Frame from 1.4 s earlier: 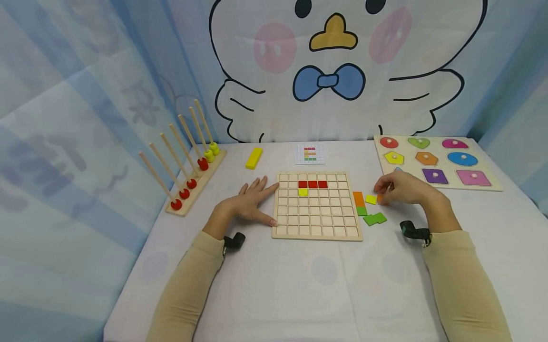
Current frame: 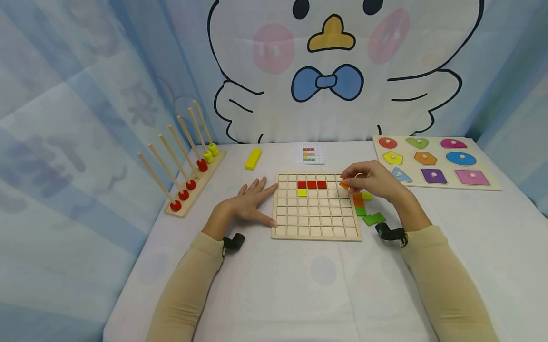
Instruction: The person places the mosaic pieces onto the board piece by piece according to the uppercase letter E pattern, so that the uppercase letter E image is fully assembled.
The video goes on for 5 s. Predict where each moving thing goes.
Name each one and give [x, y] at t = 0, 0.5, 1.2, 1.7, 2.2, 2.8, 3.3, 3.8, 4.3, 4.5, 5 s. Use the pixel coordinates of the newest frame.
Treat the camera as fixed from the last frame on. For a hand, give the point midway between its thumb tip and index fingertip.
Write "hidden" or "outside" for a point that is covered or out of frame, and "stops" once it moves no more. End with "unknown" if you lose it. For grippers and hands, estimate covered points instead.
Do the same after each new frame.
orange square tile: [344, 185] [320, 185] [305, 192] [304, 200] stops
right hand: [343, 180] [321, 185] [307, 193] [305, 201] [304, 202] [307, 190] [321, 182] [340, 181] [352, 186] [353, 191] [353, 193]

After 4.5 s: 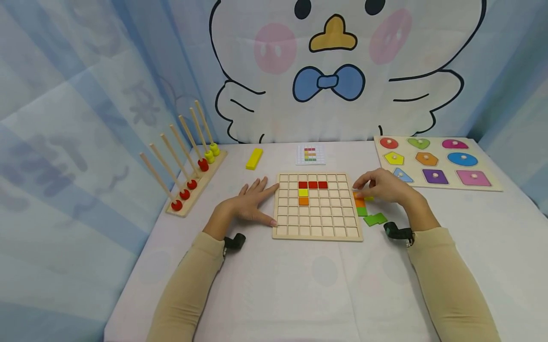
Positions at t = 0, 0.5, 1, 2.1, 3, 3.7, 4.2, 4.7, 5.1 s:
orange square tile: [358, 196] [358, 196] [358, 195] [347, 185] [324, 190] [317, 198] [315, 200] stops
right hand: [355, 191] [354, 193] [355, 193] [347, 184] [327, 190] [319, 198] stops

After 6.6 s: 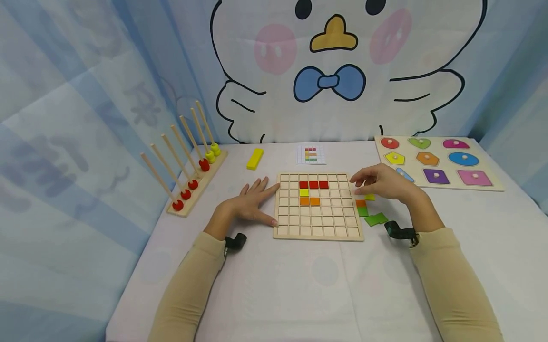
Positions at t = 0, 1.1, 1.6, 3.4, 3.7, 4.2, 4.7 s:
orange square tile: [361, 203] [361, 203] [360, 200] [336, 189] [333, 191] [328, 196] [326, 199]
right hand: [353, 187] [358, 201] [357, 200] [338, 188] [334, 190] [330, 197] [328, 201]

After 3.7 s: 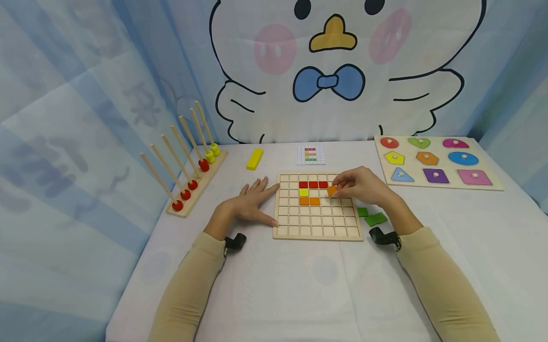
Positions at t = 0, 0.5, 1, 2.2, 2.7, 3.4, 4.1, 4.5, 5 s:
orange square tile: [332, 191] [328, 196] [326, 199] stops
right hand: [334, 190] [329, 196] [328, 201] [331, 194] [339, 186] [359, 182] [367, 193] stops

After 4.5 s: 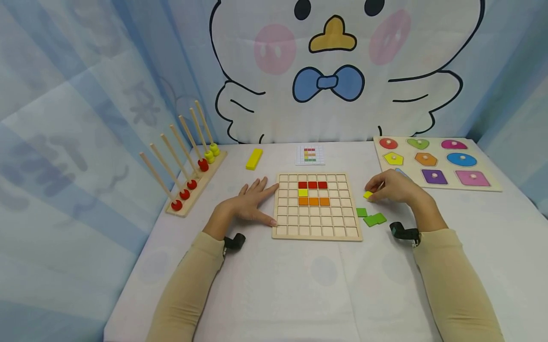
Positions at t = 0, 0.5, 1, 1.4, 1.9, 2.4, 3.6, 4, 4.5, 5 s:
yellow square tile: [367, 195] [368, 194] [365, 192] [354, 185] [337, 182] [325, 186] [306, 207] stops
right hand: [366, 195] [366, 196] [364, 190] [354, 181] [339, 181] [327, 187] [308, 209] [306, 211] [306, 212] [310, 203]

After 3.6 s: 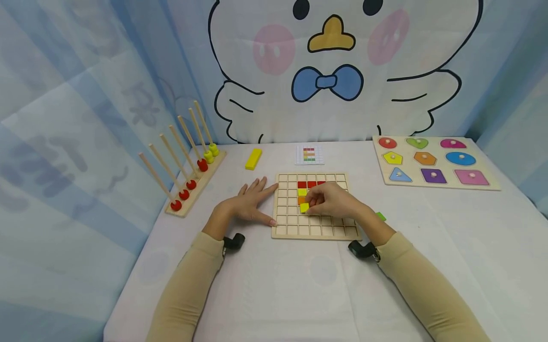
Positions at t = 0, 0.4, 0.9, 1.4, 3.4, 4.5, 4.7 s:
right hand: [307, 209] [306, 211] [305, 211] [309, 203] [359, 208] stops

